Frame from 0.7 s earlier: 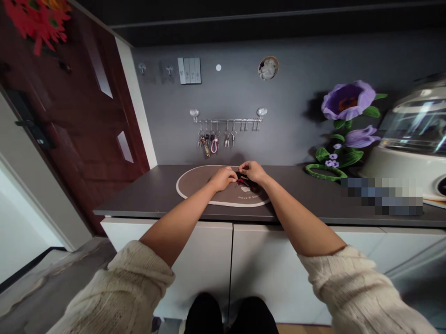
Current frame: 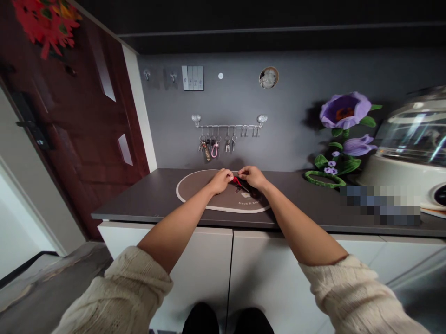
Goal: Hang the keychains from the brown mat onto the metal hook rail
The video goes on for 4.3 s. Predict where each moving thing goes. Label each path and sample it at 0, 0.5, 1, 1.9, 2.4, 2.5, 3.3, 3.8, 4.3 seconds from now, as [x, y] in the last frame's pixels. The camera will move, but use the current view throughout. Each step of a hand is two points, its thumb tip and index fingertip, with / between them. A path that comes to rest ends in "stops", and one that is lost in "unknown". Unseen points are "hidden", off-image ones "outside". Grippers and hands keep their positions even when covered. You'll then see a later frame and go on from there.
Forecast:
keychain with red strap: [236, 181] [232, 176] [226, 173] [222, 164] [222, 162] [225, 163] [240, 152] [241, 143] [240, 147]
left hand: [232, 177]/[233, 180] [229, 169]/[230, 171] [225, 160]/[225, 162] [223, 159]/[221, 156] [219, 159]/[218, 159] [221, 160]/[221, 161] [230, 170]/[231, 171] stops
right hand: [239, 176]/[238, 175] [234, 174]/[235, 175] [231, 175]/[231, 176] [229, 175]/[227, 175] [235, 165]/[235, 166] [236, 163]/[236, 165] [244, 142]/[244, 144] [247, 135]/[246, 133] [245, 137]/[244, 137]

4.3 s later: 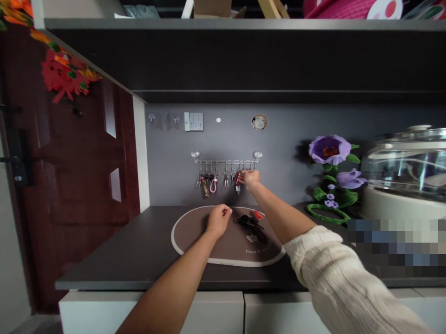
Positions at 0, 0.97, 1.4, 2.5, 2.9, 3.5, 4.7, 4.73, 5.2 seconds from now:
keychain with black fob and dark strap: [249, 224] [249, 224] [249, 224] [249, 224] [242, 224] [241, 224] [247, 210] [247, 210] [253, 197]
left hand: [231, 210]/[232, 212] [232, 213]/[234, 214] [235, 221]/[237, 220] [232, 217]/[233, 219] [230, 209]/[230, 213] [229, 203]/[229, 210] [233, 210]/[233, 214] [233, 210]/[233, 214] [236, 199]/[238, 201]
right hand: [241, 172]/[241, 171] [244, 181]/[243, 182] [241, 207]/[241, 206] [240, 212]/[240, 213] [237, 212]/[237, 213] [234, 213]/[233, 212] [249, 195]/[246, 198] [249, 195]/[247, 198] [256, 180]/[255, 184]

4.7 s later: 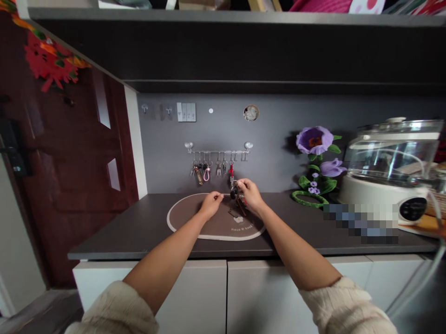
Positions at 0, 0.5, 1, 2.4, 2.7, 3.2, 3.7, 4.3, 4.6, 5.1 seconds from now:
keychain with black fob and dark strap: [236, 195] [241, 183] [239, 169] [238, 173] stops
left hand: [223, 195]/[224, 199] [226, 185]/[228, 188] [227, 189]/[228, 193] [225, 192]/[227, 194] [226, 194]/[228, 196] [227, 201]/[229, 202] [228, 202]/[229, 203] [228, 202]/[229, 202] [227, 199]/[229, 200] [228, 194]/[230, 196]
right hand: [238, 182]/[236, 184] [244, 168]/[244, 172] [239, 155]/[239, 159] [241, 162]/[239, 164] [240, 167]/[237, 169] [238, 196]/[236, 197] [239, 200]/[240, 203] [236, 201]/[236, 202] [236, 197]/[235, 198] [238, 188]/[239, 190]

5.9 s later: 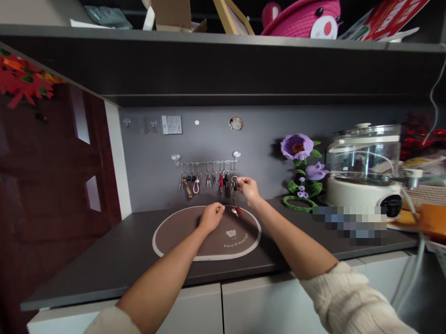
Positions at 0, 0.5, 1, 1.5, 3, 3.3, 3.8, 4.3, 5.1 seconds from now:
keychain with metal tag: [234, 189] [233, 177] [233, 180] stops
keys with red tag: [238, 212] [238, 212] [238, 212] [238, 212] hidden [229, 208] [223, 205] stops
left hand: [224, 207]/[225, 211] [224, 206]/[225, 212] [224, 206]/[224, 211] [223, 206]/[224, 210] [221, 208]/[222, 209] [220, 207]/[222, 208] [219, 199]/[221, 205] [219, 199]/[221, 201] [223, 200]/[224, 201]
right hand: [237, 178]/[237, 181] [236, 169]/[234, 169] [234, 173]/[233, 172] [237, 178]/[237, 178] [237, 214]/[237, 217] [234, 208]/[233, 212] [225, 204]/[224, 205] [224, 209]/[223, 209] [225, 202]/[227, 203]

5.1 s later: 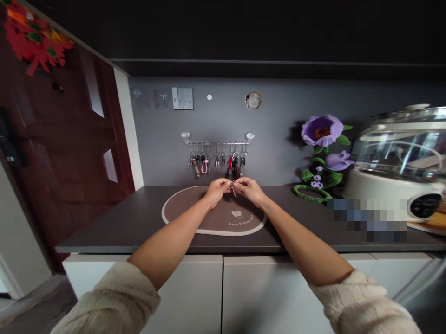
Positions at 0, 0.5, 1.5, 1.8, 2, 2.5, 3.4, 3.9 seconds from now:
keys with red tag: [233, 187] [240, 179] [250, 159] [250, 160] [249, 161] [245, 159] stops
left hand: [232, 182]/[232, 183] [227, 182]/[228, 183] [227, 186]/[228, 187] [226, 185]/[227, 187] [226, 185]/[227, 186] [225, 189]/[220, 182] [195, 214]/[176, 176] [201, 163]/[184, 156]
right hand: [234, 184]/[235, 185] [242, 174]/[244, 177] [248, 154]/[248, 154] [249, 158]/[250, 157] [249, 159]/[249, 159] [248, 173]/[248, 173] [233, 206]/[247, 173] [237, 161]/[256, 155]

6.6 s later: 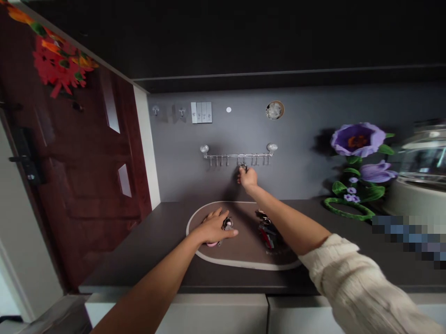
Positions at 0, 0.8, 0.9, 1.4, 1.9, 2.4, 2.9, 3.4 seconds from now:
keychain with pink loop: [213, 242] [220, 232] stops
keychain with tan strap: [226, 225] [218, 217] stops
left hand: [237, 233]/[228, 211] [235, 211]/[228, 210] [240, 207]/[231, 211] [200, 197]/[205, 224] [219, 200]/[213, 204] [210, 204]/[212, 205] stops
right hand: [240, 167]/[239, 170] [245, 233]/[251, 228] [249, 220]/[253, 222] [284, 194]/[286, 221] [238, 190]/[239, 200] [225, 207]/[223, 206] [221, 215]/[214, 213] [220, 208]/[218, 209]

